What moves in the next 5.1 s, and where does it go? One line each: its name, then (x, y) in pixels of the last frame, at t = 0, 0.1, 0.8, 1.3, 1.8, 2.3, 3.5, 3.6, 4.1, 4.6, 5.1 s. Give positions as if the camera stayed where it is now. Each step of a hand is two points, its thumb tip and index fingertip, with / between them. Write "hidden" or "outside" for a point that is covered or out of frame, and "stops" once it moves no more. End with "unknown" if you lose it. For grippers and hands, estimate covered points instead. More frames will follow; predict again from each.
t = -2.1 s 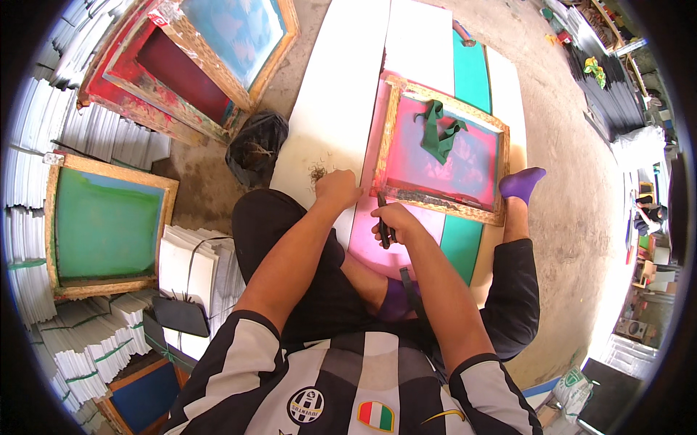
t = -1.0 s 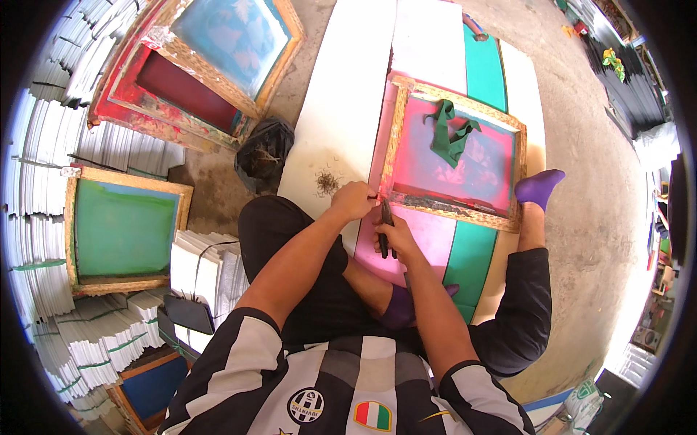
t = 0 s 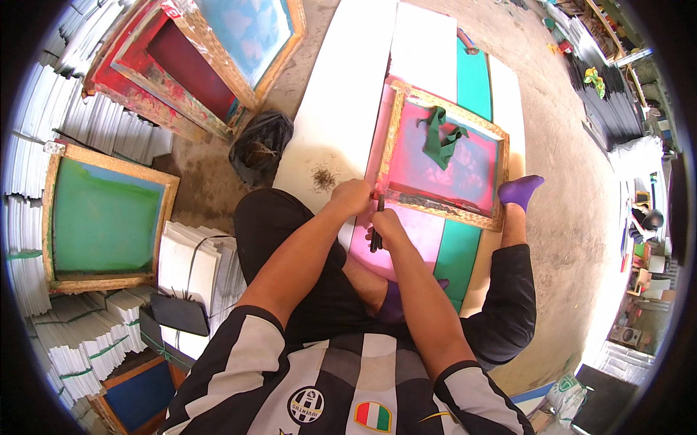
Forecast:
black-handled pliers: (378, 225) (378, 225) (377, 224) (375, 229) (379, 226) (373, 221) (376, 222) (376, 220) (371, 210) (383, 216) (379, 210)
left hand: (366, 199)/(369, 198) (368, 199)/(371, 198) (360, 200)/(361, 201) (364, 204)/(365, 200) (345, 184)/(335, 184) (338, 185)/(326, 179) (345, 192)/(331, 186) (348, 192)/(334, 186) (360, 188)/(347, 189) (364, 188)/(350, 192) (365, 189)/(353, 192)
right hand: (371, 216)/(370, 220) (372, 216)/(371, 220) (369, 220)/(365, 215) (367, 232)/(361, 225) (375, 220)/(368, 215) (377, 208)/(361, 211) (374, 212)/(366, 215) (371, 215)/(369, 219) (365, 212)/(366, 217) (380, 218)/(380, 223) (375, 214)/(379, 219)

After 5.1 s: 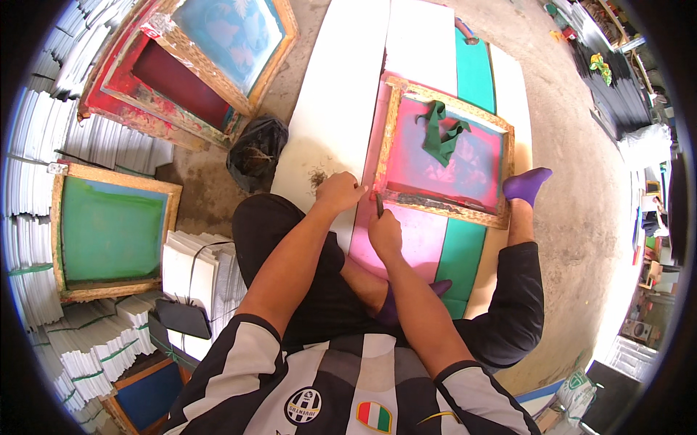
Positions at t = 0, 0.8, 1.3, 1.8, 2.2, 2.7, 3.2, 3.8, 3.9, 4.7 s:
black-handled pliers: (380, 210) (372, 224) (373, 223) (381, 209) (378, 211) (366, 223) (368, 221) (375, 220) (377, 220) (368, 211)
left hand: (365, 190)/(353, 193) (358, 184)/(354, 186) (335, 182)/(329, 181) (339, 183)/(327, 181) (358, 181)/(349, 187) (361, 190)/(357, 193) (337, 182)/(329, 181) (334, 185)/(323, 182) (334, 185)/(323, 182) (367, 188)/(359, 195)
right hand: (376, 214)/(381, 219) (363, 221)/(361, 219) (372, 210)/(360, 211) (378, 215)/(379, 222) (372, 215)/(377, 217) (358, 221)/(357, 217) (366, 209)/(357, 208) (369, 209)/(366, 214) (370, 210)/(368, 216) (364, 217)/(369, 219)

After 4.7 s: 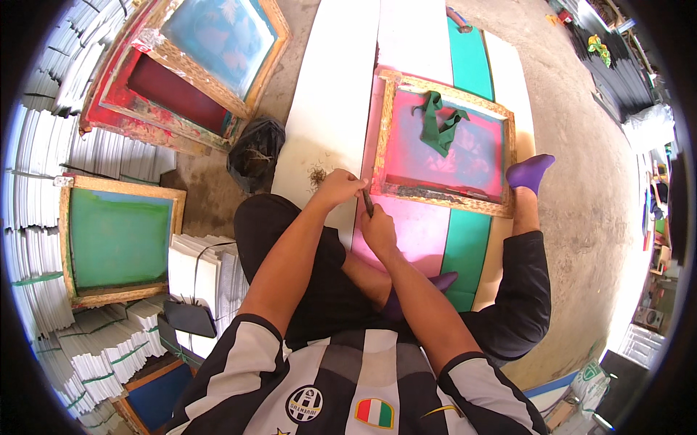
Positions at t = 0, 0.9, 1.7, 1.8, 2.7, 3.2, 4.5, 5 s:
black-handled pliers: (369, 206) (395, 226) (396, 235) (395, 234) (401, 230) stops
red-handled screwdriver: hidden hidden hidden hidden (460, 198) (445, 184) (393, 205) (394, 206)
left hand: (366, 182)/(359, 190) (367, 192)/(365, 167) (372, 219)/(376, 191) (372, 218)/(376, 190) (370, 198)/(359, 200) (374, 197)/(362, 205) stops
right hand: (366, 212)/(371, 214) (394, 235)/(398, 217) (393, 244)/(396, 228) (391, 245)/(397, 229) (462, 196)/(466, 194) (444, 181)/(447, 183) (399, 215)/(392, 203) (395, 209)/(388, 194)

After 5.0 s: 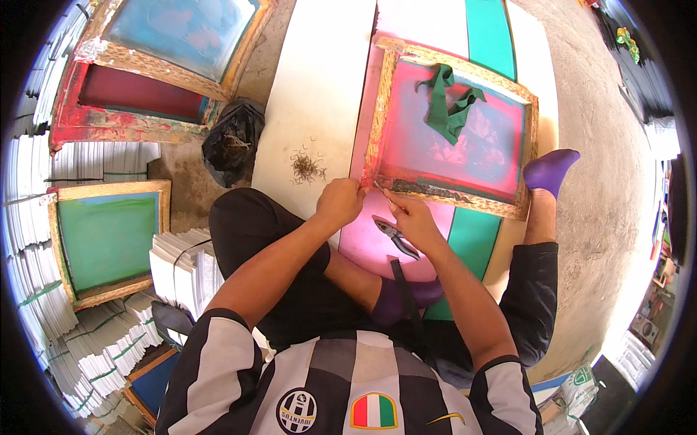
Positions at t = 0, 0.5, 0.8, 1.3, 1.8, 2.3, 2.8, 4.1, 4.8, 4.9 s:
right hand: (390, 203)/(384, 185) (392, 214)/(385, 192) (392, 215)/(388, 191) (394, 214)/(391, 194) (393, 214)/(392, 200) (398, 208)/(392, 193) (398, 211)/(392, 197) (397, 203)/(390, 193) (401, 202)/(389, 195) (398, 202)/(391, 187)

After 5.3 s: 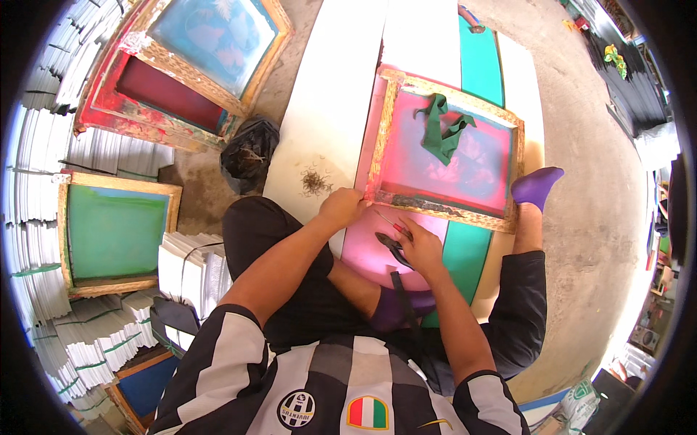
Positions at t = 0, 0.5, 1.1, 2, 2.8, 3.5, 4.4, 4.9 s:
black-handled pliers: (393, 247) (392, 248) (370, 233) (372, 227) (360, 217) (355, 219) (382, 249) (382, 249)
red-handled screwdriver: (397, 227) (416, 227) stops
left hand: (368, 203)/(359, 203) (369, 202)/(360, 200) (368, 190)/(356, 198) (367, 193)/(357, 199) (365, 190)/(356, 200) (324, 173)/(316, 173) (376, 225)/(388, 200) (375, 226)/(386, 196)
right hand: (399, 233)/(401, 220) (392, 252)/(402, 241) (372, 224)/(364, 221) (368, 214)/(367, 220) (355, 223)/(359, 226) (353, 228)/(362, 218) (390, 228)/(408, 201) (424, 230)/(445, 207)

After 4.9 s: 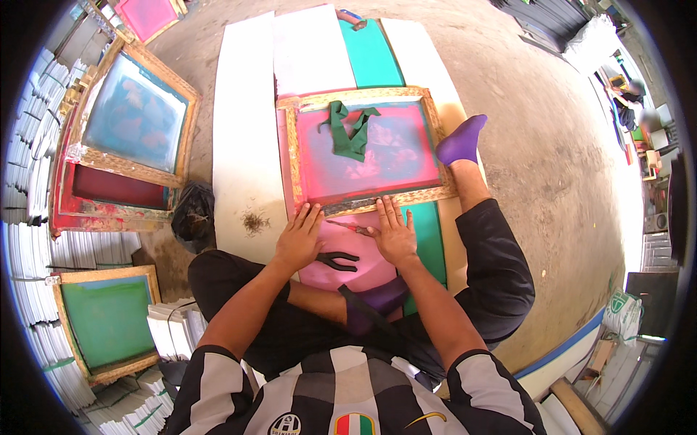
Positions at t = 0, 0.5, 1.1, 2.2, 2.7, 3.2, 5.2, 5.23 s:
red-handled screwdriver: (353, 227) (353, 227) (353, 227) (357, 229) (348, 235) (335, 227) (361, 186) (360, 187)
left hand: (322, 241)/(320, 212) (320, 242)/(319, 212) (318, 241)/(317, 212) (307, 249)/(302, 219) (311, 237)/(302, 208) (303, 209)/(300, 213) (310, 204)/(293, 189) (311, 206)/(294, 191)
right hand: (370, 228)/(381, 200) (402, 217)/(415, 192) (425, 206)/(446, 188) (373, 236)/(378, 222) (369, 237)/(370, 229) (353, 227)/(359, 220) (369, 196)/(383, 198) (368, 195)/(381, 198)

